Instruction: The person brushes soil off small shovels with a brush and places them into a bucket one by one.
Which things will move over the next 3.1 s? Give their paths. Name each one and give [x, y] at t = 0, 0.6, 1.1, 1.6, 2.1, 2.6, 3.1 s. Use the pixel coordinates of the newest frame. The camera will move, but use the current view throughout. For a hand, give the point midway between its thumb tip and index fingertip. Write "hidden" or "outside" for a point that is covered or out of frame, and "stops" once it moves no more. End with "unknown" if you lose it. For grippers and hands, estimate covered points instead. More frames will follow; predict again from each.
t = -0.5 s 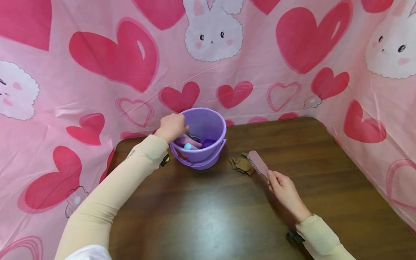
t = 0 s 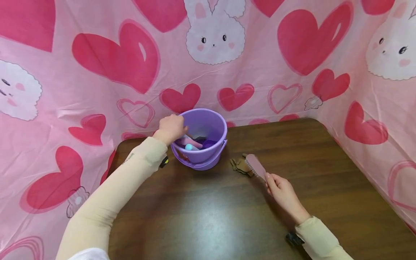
pink cleaning brush: [259, 170] [255, 173] [253, 177] [255, 180] [261, 186] [262, 190] [261, 195]
left hand: [182, 127] [174, 141] [172, 176] [180, 180] [178, 183] unknown
right hand: [267, 182] [264, 186] [262, 188] [265, 192] [270, 197] [270, 203] [268, 210]

